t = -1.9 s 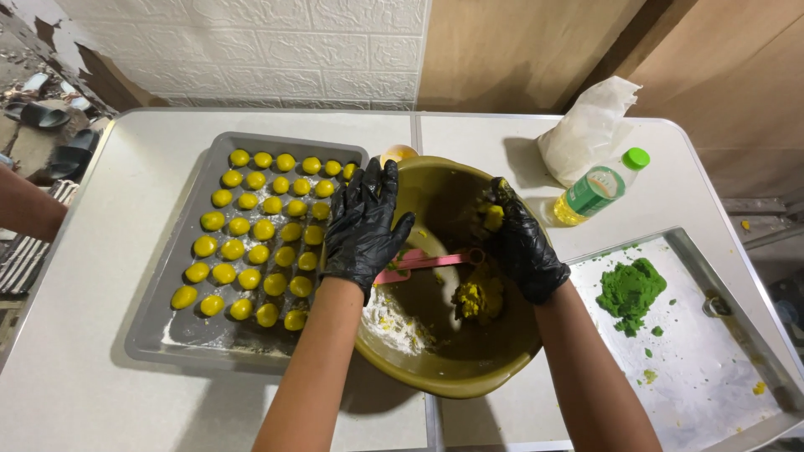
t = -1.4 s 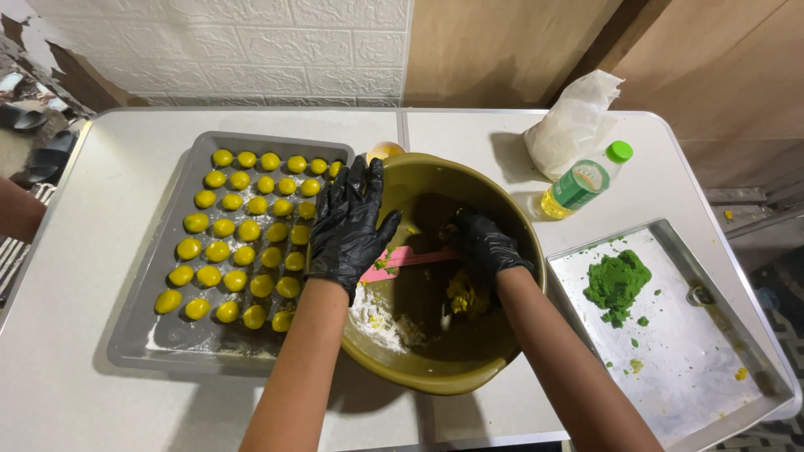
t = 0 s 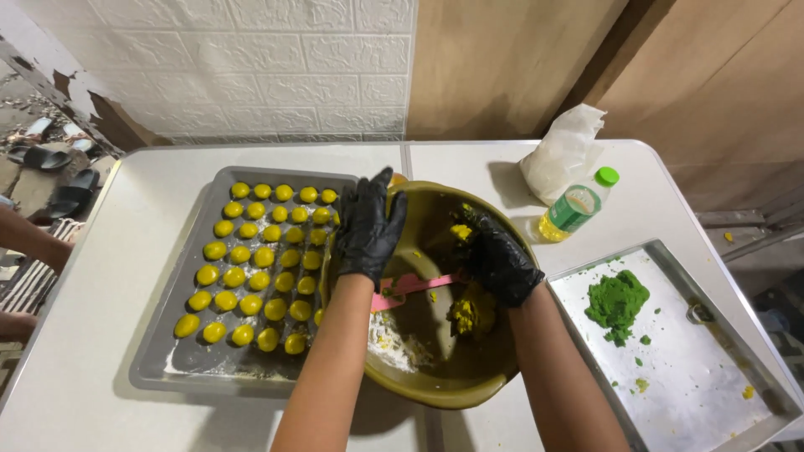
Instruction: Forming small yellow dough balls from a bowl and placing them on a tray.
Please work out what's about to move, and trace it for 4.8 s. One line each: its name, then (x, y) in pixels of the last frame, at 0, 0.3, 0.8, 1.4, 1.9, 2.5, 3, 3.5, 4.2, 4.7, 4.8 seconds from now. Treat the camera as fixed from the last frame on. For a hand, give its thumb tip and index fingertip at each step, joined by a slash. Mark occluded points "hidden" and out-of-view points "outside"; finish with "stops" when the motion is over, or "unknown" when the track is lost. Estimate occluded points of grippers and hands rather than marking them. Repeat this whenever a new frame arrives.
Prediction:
small yellow dough ball: (461, 232) (474, 223) (476, 220) (489, 217) (490, 224) (504, 222) (455, 223) (496, 226) (418, 193) (384, 191) (372, 192)
left hand: (407, 197)/(392, 167) (411, 207)/(398, 174) (411, 209)/(398, 175) (409, 211)/(397, 175) (409, 211)/(397, 175) (409, 211)/(396, 175) (408, 211)/(395, 177) (407, 214)/(396, 179) (421, 184)/(419, 173) (367, 172)/(389, 174) (353, 172)/(387, 172)
right hand: (467, 206)/(460, 194) (483, 192)/(473, 198) (492, 191)/(472, 199) (494, 195)/(477, 196) (496, 198)/(491, 208) (524, 194)/(505, 214) (477, 205)/(470, 208) (497, 202)/(494, 220) (430, 265)/(434, 248) (428, 284)/(429, 261) (433, 272)/(429, 245)

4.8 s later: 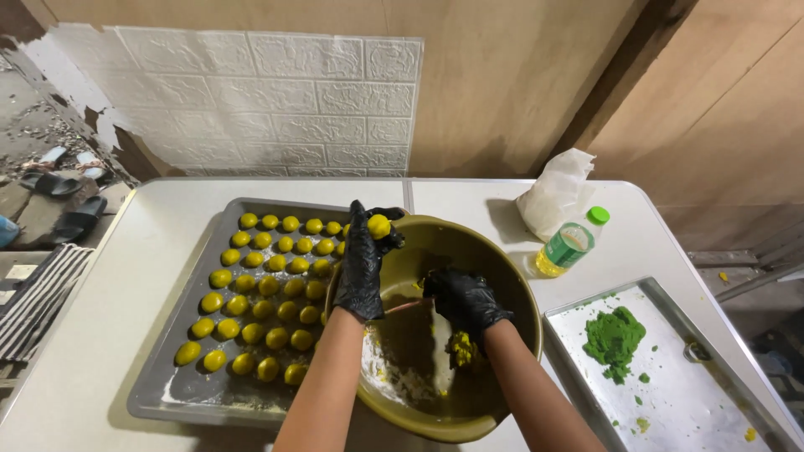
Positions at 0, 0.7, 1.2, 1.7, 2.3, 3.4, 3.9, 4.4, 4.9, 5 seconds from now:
small yellow dough ball: (378, 226) (347, 196) (395, 192) (436, 228) (423, 240) (403, 239) (410, 240) (408, 249) (412, 253) (409, 258)
pink spatula: (406, 306) (420, 304) (471, 239) (467, 254) (443, 256) (450, 255) (442, 265) (431, 261) (438, 261) (433, 265)
left hand: (361, 206)/(393, 208) (341, 194)/(334, 190) (393, 196)/(386, 184) (425, 228)/(428, 216) (403, 221)/(420, 212) (392, 227)/(404, 214) (395, 231)/(405, 218) (398, 228)/(411, 219) (390, 223)/(410, 220) (386, 222)/(409, 222)
right hand: (433, 305)/(430, 278) (445, 282)/(441, 263) (478, 266)/(485, 243) (480, 283)/(487, 257) (459, 293)/(463, 280) (460, 294)/(459, 263) (462, 295)/(458, 263) (462, 296)/(457, 272) (462, 296)/(456, 282) (457, 299)/(451, 285)

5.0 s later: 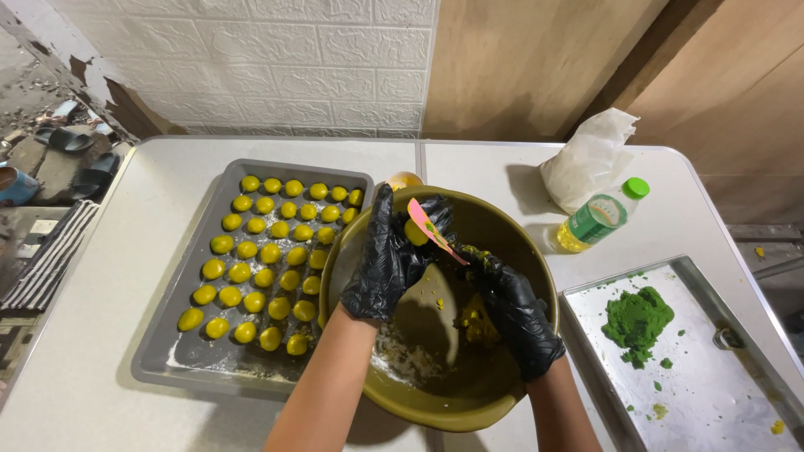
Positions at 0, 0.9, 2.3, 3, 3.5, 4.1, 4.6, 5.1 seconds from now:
small yellow dough ball: (416, 231) (402, 213) (405, 218) (420, 220) (429, 215) (421, 208) (428, 218) (429, 206)
pink spatula: (441, 241) (434, 248) (453, 234) (453, 238) (452, 240) (450, 234) (454, 233) (457, 237)
left hand: (391, 191)/(417, 191) (385, 197)/(413, 181) (377, 198)/(406, 188) (387, 197)/(418, 188) (424, 234)/(435, 204) (403, 198)/(420, 189) (417, 201)/(431, 195) (413, 200)/(428, 196)
right hand: (466, 279)/(461, 263) (463, 284)/(461, 261) (466, 271)/(469, 240) (473, 271)/(472, 242) (470, 277)/(464, 245) (467, 268)/(468, 242) (463, 273)/(466, 250) (465, 276)/(464, 253)

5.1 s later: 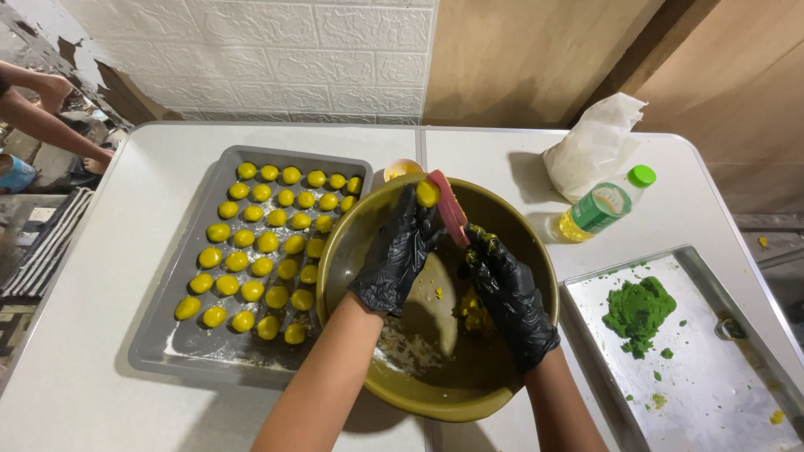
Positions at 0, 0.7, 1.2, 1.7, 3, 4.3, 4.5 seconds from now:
small yellow dough ball: (427, 193) (423, 193) (430, 200) (431, 194) (425, 199) (408, 212) (405, 206)
pink spatula: (456, 226) (467, 214) (456, 229) (455, 225) (461, 217) (441, 234) (448, 226)
left hand: (410, 188)/(426, 183) (419, 184)/(419, 174) (419, 191)/(418, 175) (411, 185)/(417, 174) (363, 183)/(416, 171) (376, 181)/(415, 170) (366, 181)/(404, 168)
right hand: (464, 266)/(463, 242) (472, 253)/(480, 224) (469, 266)/(467, 239) (469, 263)/(465, 237) (478, 257)/(484, 225) (456, 265)/(457, 239) (467, 260)/(464, 233)

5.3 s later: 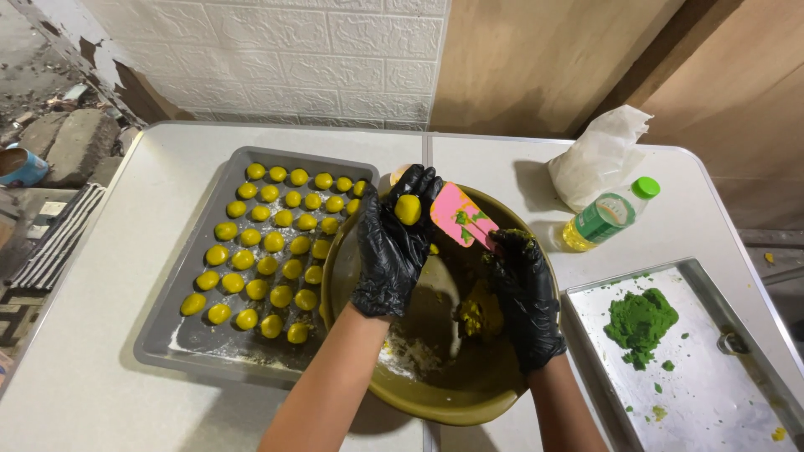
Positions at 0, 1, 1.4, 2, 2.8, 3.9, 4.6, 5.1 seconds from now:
small yellow dough ball: (407, 210) (421, 219) (434, 210) (416, 218) (416, 224) (439, 213) (410, 192) (444, 193)
pink spatula: (475, 230) (464, 236) (474, 225) (463, 237) (458, 244) (471, 231) (458, 232) (463, 228)
left hand: (373, 181)/(412, 170) (396, 194)/(419, 178) (423, 200)/(424, 176) (373, 185)/(416, 179) (357, 187)/(401, 180) (387, 188)/(419, 180) (350, 185)/(387, 167) (398, 187)/(428, 170)
right hand: (488, 260)/(504, 230) (481, 259)/(488, 239) (491, 257)/(499, 235) (486, 262)/(480, 243) (478, 269)/(477, 245) (485, 262)/(491, 245) (468, 269)/(473, 242) (468, 274)/(470, 252)

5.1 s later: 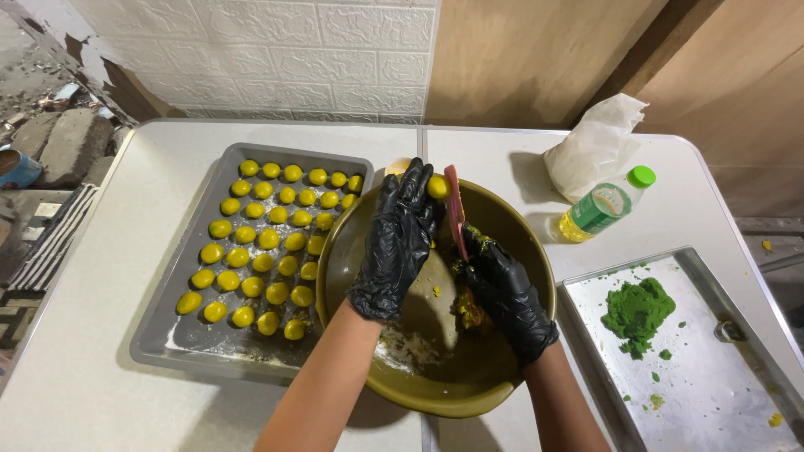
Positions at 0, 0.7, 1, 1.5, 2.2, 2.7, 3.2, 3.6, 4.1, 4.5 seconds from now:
small yellow dough ball: (437, 186) (419, 180) (414, 175) (449, 178) (442, 188) (453, 189) (437, 193) (433, 199) (427, 206) (434, 204)
pink spatula: (457, 221) (454, 221) (452, 220) (467, 213) (465, 212) (470, 215) (478, 206) (454, 216) (454, 230) (462, 216)
left hand: (391, 181)/(421, 163) (375, 180)/(409, 160) (365, 179)/(394, 155) (401, 180)/(429, 163) (433, 193)/(431, 173) (451, 199)/(442, 176) (442, 194)/(431, 176) (420, 184)/(421, 171) (396, 183)/(423, 174) (384, 184)/(426, 177)
right hand: (463, 267)/(465, 245) (462, 270)/(463, 250) (459, 270)/(464, 246) (471, 258)/(472, 232) (473, 256)/(474, 232) (480, 255)/(478, 225) (477, 245)/(479, 218) (465, 260)/(473, 228) (473, 264)/(471, 236) (475, 255)/(475, 239)

